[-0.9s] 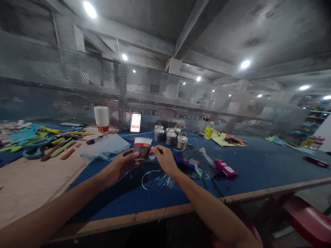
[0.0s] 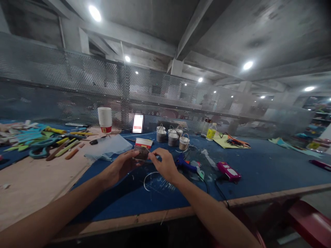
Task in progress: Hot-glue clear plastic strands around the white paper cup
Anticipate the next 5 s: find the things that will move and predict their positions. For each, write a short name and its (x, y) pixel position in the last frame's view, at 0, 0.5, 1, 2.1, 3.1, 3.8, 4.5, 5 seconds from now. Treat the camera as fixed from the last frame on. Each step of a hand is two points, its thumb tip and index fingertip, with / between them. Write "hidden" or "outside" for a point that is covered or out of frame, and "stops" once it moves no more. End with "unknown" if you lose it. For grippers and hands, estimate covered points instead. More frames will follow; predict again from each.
white paper cup with red band: (143, 149) (142, 150) (143, 151) (141, 149) (129, 139) (131, 141) (132, 144) (135, 146)
blue hot glue gun: (185, 164) (185, 164) (185, 164) (185, 164) (185, 164) (187, 152) (155, 147) (155, 152)
left hand: (141, 151)/(145, 151) (144, 153)/(146, 152) (144, 154)/(148, 153) (142, 152)/(145, 149) (129, 143)/(131, 142) (132, 146)/(134, 142) (132, 146)/(139, 143) (136, 149)/(141, 147)
right hand: (149, 153)/(149, 160) (149, 153)/(149, 161) (151, 152)/(151, 160) (141, 164)/(142, 165) (189, 156)/(190, 154) (189, 157)/(189, 151) (148, 155)/(152, 154) (150, 158)/(158, 159)

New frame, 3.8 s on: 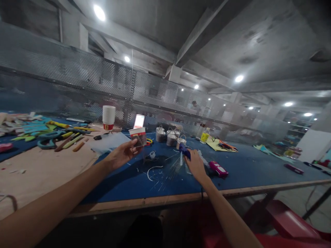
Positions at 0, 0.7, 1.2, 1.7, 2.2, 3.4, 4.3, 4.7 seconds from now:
blue hot glue gun: (185, 151) (160, 144) (160, 147) stops
left hand: (138, 142)/(140, 138) (140, 142)/(144, 140) (143, 144)/(146, 144) (144, 145)/(147, 142) (145, 145)/(147, 142) (142, 144)/(145, 142) stops
right hand: (186, 155)/(186, 150) (154, 150)/(156, 150) (155, 152)/(161, 154) (155, 153)/(161, 156) (155, 153)/(161, 156) stops

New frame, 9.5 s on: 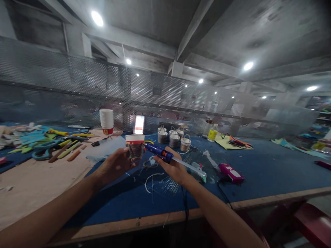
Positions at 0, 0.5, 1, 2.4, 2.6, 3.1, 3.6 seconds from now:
blue hot glue gun: (160, 152) (160, 152) (161, 153) (179, 168) (186, 168) stops
left hand: (131, 148)/(141, 146) (131, 148)/(140, 146) (130, 147)/(139, 146) (134, 150)/(140, 147) (137, 151)/(139, 148) stops
right hand: (154, 157)/(163, 161) (155, 157)/(163, 161) (154, 157)/(163, 161) (185, 170)/(184, 164) (177, 164)/(177, 156) (145, 152)/(149, 156) (153, 147)/(153, 153)

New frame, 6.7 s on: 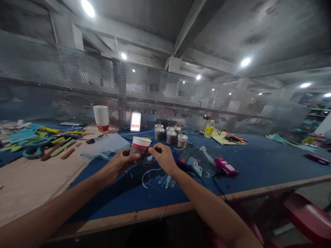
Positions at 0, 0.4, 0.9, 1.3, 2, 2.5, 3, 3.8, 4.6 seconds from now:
right hand: (149, 148)/(151, 153) (148, 147)/(150, 153) (148, 148)/(149, 153) (147, 148)/(148, 153) (146, 146)/(148, 152) (143, 151)/(145, 156) (148, 147)/(148, 153) stops

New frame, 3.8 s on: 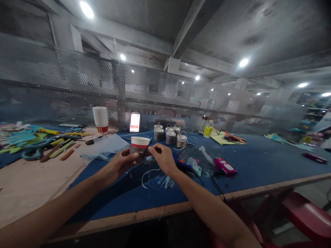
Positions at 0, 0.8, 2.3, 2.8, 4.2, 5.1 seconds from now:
white paper cup with red band: (139, 148) (139, 148) (140, 148) (140, 148) (133, 142) (133, 143)
blue hot glue gun: (183, 164) (183, 164) (183, 164) (183, 164) (183, 164) (182, 152)
left hand: (141, 153)/(144, 147) (142, 153)/(145, 147) (141, 154)/(144, 147) (141, 152)/(144, 147) (133, 149)/(132, 148) (135, 150)/(136, 146)
right hand: (149, 147)/(149, 154) (150, 146)/(150, 153) (149, 148)/(151, 154) (148, 146)/(149, 152) (177, 154)/(177, 154) (176, 151)/(176, 151)

